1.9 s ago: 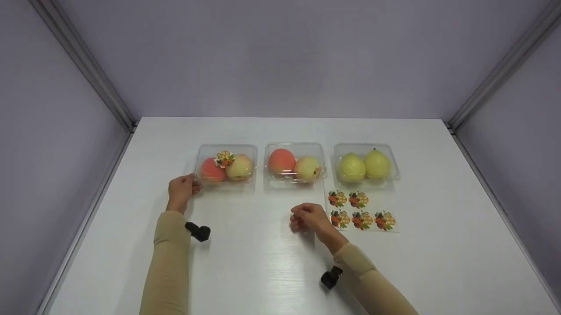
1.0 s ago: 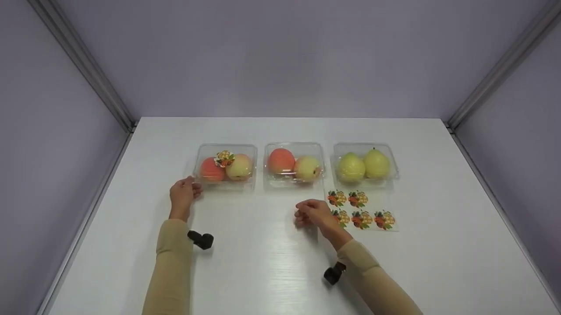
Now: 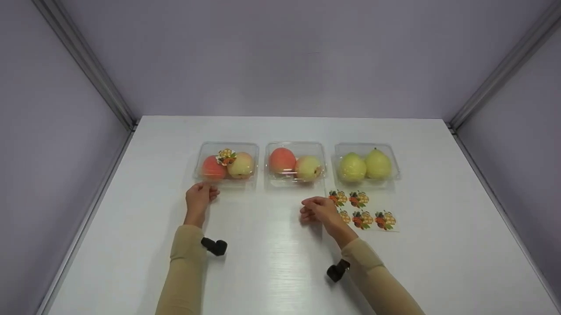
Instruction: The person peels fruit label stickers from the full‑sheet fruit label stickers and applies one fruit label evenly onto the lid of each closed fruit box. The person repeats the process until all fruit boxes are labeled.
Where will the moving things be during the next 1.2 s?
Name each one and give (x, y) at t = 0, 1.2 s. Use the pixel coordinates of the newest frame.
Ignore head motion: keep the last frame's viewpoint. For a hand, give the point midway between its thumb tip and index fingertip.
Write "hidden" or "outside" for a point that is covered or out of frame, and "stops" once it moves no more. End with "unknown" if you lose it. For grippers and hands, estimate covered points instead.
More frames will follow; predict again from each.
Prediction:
left hand: (213, 181) (260, 187)
right hand: (303, 202) (317, 191)

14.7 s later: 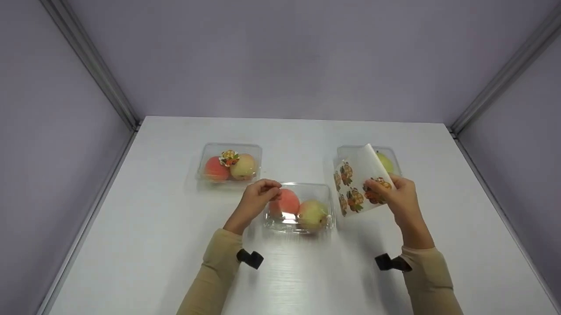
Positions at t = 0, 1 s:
sheet of fruit label stickers: (360, 181) (336, 191)
fruit label sticker: (346, 172) (319, 184)
left hand: (280, 187) (300, 174)
right hand: (366, 178) (344, 187)

